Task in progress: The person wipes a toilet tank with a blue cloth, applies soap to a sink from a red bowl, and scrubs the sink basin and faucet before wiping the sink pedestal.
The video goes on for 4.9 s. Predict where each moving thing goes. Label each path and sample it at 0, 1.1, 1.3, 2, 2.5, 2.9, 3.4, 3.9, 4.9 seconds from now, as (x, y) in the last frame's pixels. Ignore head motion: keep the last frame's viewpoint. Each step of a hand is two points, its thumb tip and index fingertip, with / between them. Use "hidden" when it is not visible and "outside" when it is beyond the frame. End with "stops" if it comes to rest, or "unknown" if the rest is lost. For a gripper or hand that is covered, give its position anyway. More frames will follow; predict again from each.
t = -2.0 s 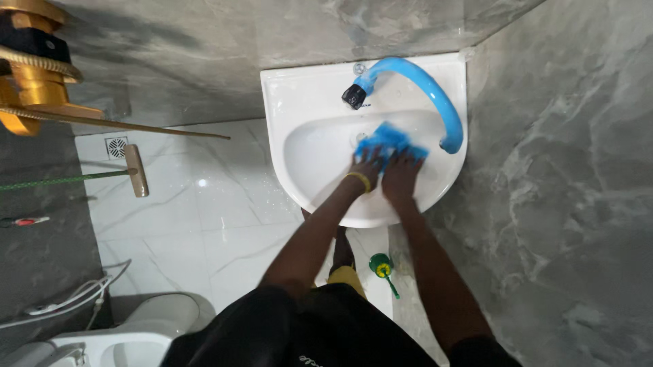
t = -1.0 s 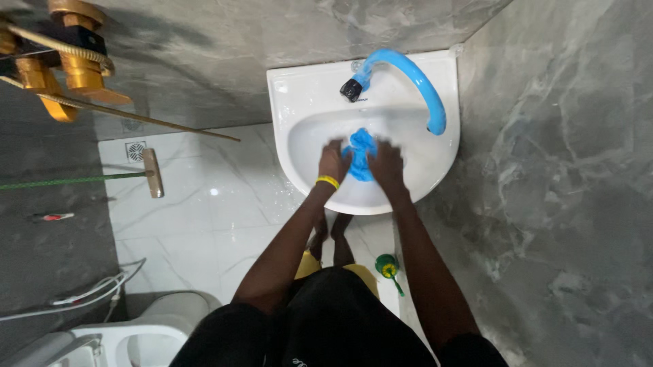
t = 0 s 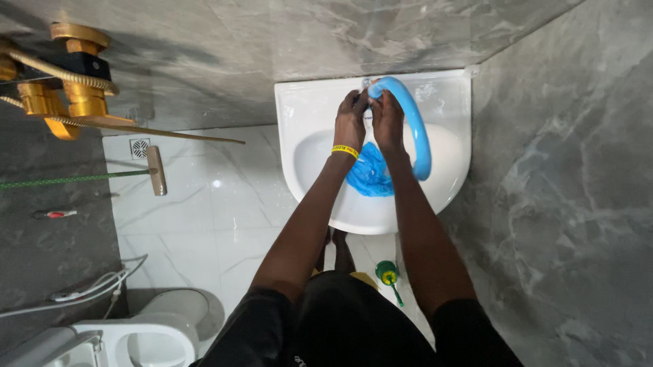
blue mesh cloth: (369, 173) (393, 179) (406, 148) (403, 151) (350, 168) (361, 140) (441, 171) (345, 208) (331, 207)
blue curved faucet: (410, 109) (394, 118) stops
left hand: (360, 110)/(367, 89) (374, 190)/(384, 177) (390, 170)/(396, 150) (387, 171)/(391, 158) (347, 189)/(350, 183) (365, 166)/(365, 156) (427, 189)/(434, 178) (335, 209)/(341, 198) (329, 216)/(336, 198)
right hand: (373, 100)/(376, 87) (380, 191)/(383, 172) (388, 176)/(393, 154) (396, 173)/(388, 162) (361, 188)/(350, 178) (361, 165)/(360, 155) (431, 195)/(434, 185) (335, 227)/(335, 215) (346, 231)/(335, 211)

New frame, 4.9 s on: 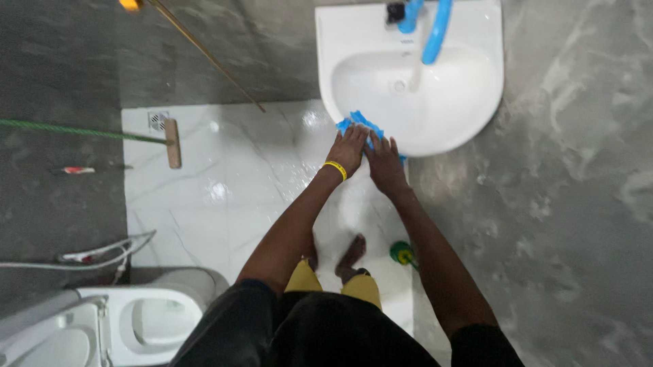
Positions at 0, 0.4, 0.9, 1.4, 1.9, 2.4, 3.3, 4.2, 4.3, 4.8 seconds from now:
blue mesh cloth: (365, 125) (344, 103) (319, 80) (324, 64) (314, 25) (316, 24) (323, 87) (347, 108) (338, 92) (421, 138)
left hand: (359, 149)/(366, 130) (340, 129)/(345, 110) (319, 104)/(319, 91) (320, 92)/(313, 85) (316, 54)/(317, 54) (313, 43)/(318, 41) (325, 99)/(325, 90) (331, 127)/(344, 121) (331, 109)/(323, 104) (418, 160)/(409, 153)
right hand: (376, 162)/(366, 141) (346, 142)/(343, 122) (319, 112)/(313, 91) (317, 103)/(322, 69) (306, 50)/(307, 31) (304, 52)/(308, 31) (323, 110)/(319, 87) (343, 137)/(343, 111) (327, 123)/(336, 95) (426, 156)/(424, 140)

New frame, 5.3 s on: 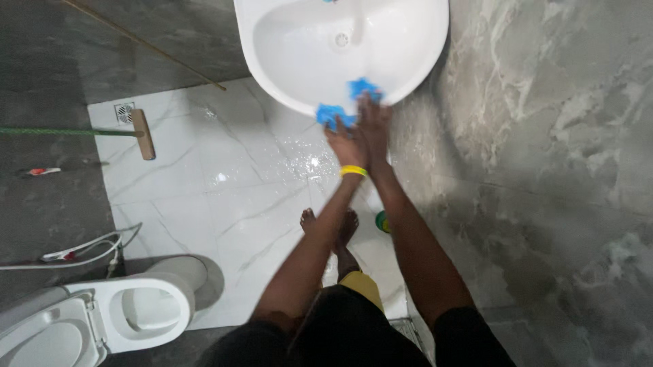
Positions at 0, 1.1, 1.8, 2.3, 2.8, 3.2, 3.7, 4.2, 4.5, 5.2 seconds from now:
blue mesh cloth: (349, 106) (368, 95) (386, 81) (357, 91) (361, 103) (339, 99) (317, 93) (322, 95) (351, 107) (340, 82)
left hand: (353, 126)/(337, 117) (372, 113)/(371, 104) (391, 98)/(383, 84) (365, 108)/(353, 102) (356, 112)/(347, 103) (340, 120)/(335, 110) (319, 112)/(313, 103) (324, 118)/(315, 108) (349, 126)/(342, 111) (329, 78)/(328, 69)
right hand: (344, 123)/(357, 95) (386, 99)/(399, 91) (379, 99)/(380, 93) (359, 117)/(348, 108) (363, 114)/(380, 104) (340, 116)/(351, 98) (325, 111)/(330, 95) (329, 111)/(334, 98) (342, 122)/(348, 111) (346, 88)/(368, 79)

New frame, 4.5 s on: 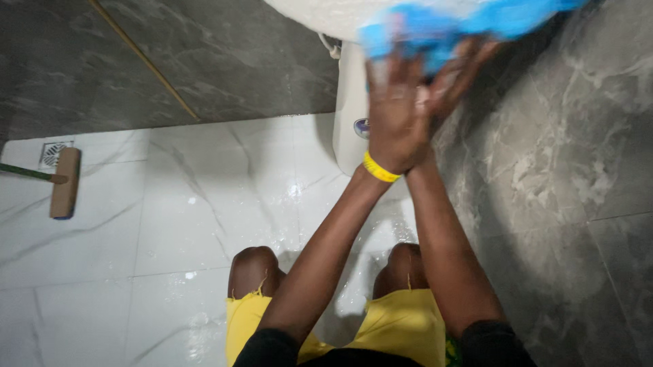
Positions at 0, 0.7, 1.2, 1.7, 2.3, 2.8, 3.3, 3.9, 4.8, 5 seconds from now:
blue mesh cloth: (444, 31) (388, 59) (367, 79) (342, 98) (356, 99) (382, 101) (377, 112) (373, 104) (388, 84) (373, 128)
left hand: (426, 93)/(420, 47) (368, 51)/(368, 34) (354, 89)/(360, 80) (342, 111)/(352, 100) (355, 114)/(359, 109) (383, 113)/(371, 89) (378, 113)/(359, 95) (377, 107)/(360, 91) unknown
right hand: (410, 85)/(434, 43) (398, 67)/(438, 53) (363, 93)/(371, 78) (354, 122)/(347, 98) (363, 119)/(359, 105) (404, 112)/(409, 98) (393, 115)/(412, 99) (385, 117)/(403, 99) (413, 79)/(430, 67) (393, 111)/(408, 101)

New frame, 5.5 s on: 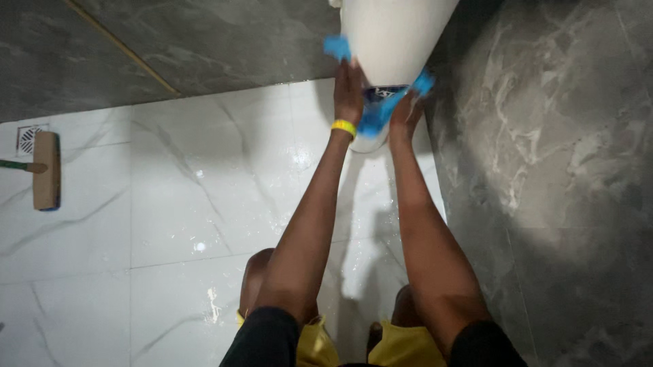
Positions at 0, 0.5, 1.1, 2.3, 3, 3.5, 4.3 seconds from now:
blue mesh cloth: (379, 112) (382, 97) (376, 130) (401, 5) (392, 92) (411, 37) (378, 94)
left hand: (356, 55)/(346, 46) (351, 42)/(343, 31) (352, 70)/(345, 66) (382, 21)/outside (375, 71)/(372, 44) (388, 28)/outside (351, 90)/(357, 92)
right hand: (407, 70)/(426, 55) (418, 66)/(441, 52) (411, 84)/(433, 67) (399, 35)/(420, 15) (416, 69)/(423, 62) (434, 31)/(444, 22) (385, 96)/(412, 82)

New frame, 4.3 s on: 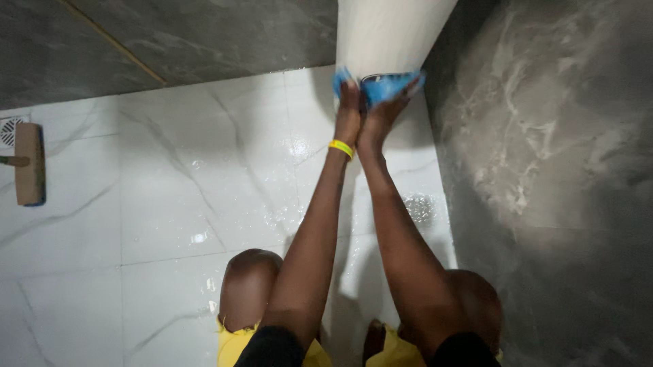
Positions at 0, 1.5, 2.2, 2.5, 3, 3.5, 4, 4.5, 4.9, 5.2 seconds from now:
blue mesh cloth: (380, 88) (365, 107) (410, 103) (377, 135) (401, 117) (354, 146) (331, 132) (334, 70) (334, 79) (334, 83)
left hand: (351, 83)/(357, 85) (353, 107)/(354, 103) (356, 109)/(389, 105) (346, 122)/(357, 119) (377, 119)/(390, 118) (365, 129)/(362, 128) (343, 112)/(344, 113) (334, 86)/(338, 74) (341, 92)/(340, 78) (328, 83)/(333, 78)
right hand: (387, 89)/(416, 75) (373, 109)/(390, 102) (408, 105)/(418, 96) (402, 114)/(400, 112) (400, 117)/(408, 113) (370, 143)/(379, 136) (346, 135)/(344, 133) (346, 103)/(344, 96) (350, 113)/(348, 99) (332, 103)/(337, 95)

